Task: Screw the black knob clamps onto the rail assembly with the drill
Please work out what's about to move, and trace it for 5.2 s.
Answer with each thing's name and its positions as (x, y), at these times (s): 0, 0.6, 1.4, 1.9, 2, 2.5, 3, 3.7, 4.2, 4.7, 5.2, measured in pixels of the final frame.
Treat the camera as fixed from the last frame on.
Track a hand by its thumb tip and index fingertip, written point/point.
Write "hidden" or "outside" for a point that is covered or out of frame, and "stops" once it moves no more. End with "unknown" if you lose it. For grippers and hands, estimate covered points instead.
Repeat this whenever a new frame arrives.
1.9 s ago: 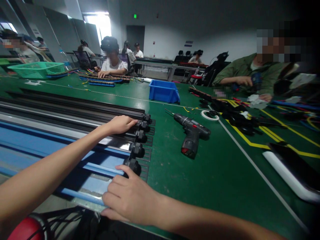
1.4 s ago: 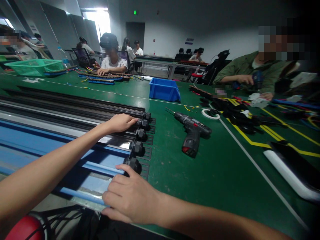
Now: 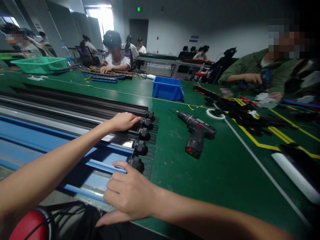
right hand: (95, 238)/(112, 199) (94, 224)/(110, 198) (86, 232)/(108, 199) (84, 226)/(107, 198) (84, 227)/(106, 198) (82, 229)/(106, 198) (80, 230)/(107, 200) outside/(112, 201) (164, 160)/(168, 162) (180, 164)/(180, 139) (178, 175)/(174, 147)

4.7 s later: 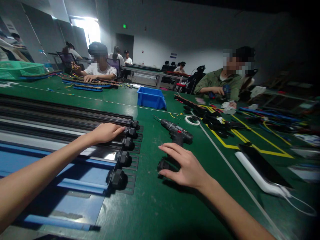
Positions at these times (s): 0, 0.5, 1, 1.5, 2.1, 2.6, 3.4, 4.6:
black knob clamp with slotted plate: (164, 167) (166, 169) (166, 168) (165, 168) (165, 167) (163, 168) (193, 139) (182, 118)
right hand: (161, 172)/(160, 148) (159, 184)/(156, 155) (160, 180)/(159, 150) (161, 179)/(161, 152) (161, 177)/(159, 153) (158, 177)/(159, 162) (188, 143)/(192, 133) (182, 117)/(186, 114)

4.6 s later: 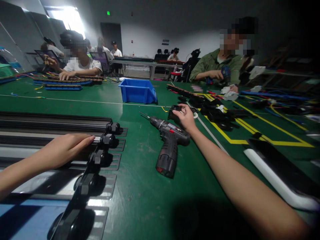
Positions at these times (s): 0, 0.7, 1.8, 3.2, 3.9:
black knob clamp with slotted plate: (174, 112) (177, 114) (185, 112) (175, 118) (178, 115)
right hand: (173, 111)/(179, 106) (175, 110)/(181, 107) (191, 105)/(189, 107) (176, 109)/(175, 109) (183, 106)/(183, 106)

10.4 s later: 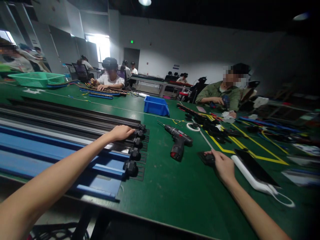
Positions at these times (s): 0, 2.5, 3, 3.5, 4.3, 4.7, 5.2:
long blue rail: (80, 183) hidden (92, 112) (81, 111) (79, 109) (76, 109) (79, 111)

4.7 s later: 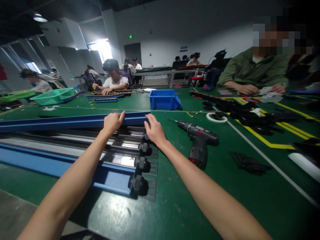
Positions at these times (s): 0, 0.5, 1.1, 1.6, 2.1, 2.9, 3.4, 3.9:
long blue rail: (75, 123) (79, 123) (79, 123) (81, 122) (82, 121) stops
left hand: (125, 113)/(121, 121) (113, 109)/(113, 118) (116, 111)/(112, 120) (116, 111)/(113, 120) (117, 112)/(112, 121) (116, 112)/(110, 120) stops

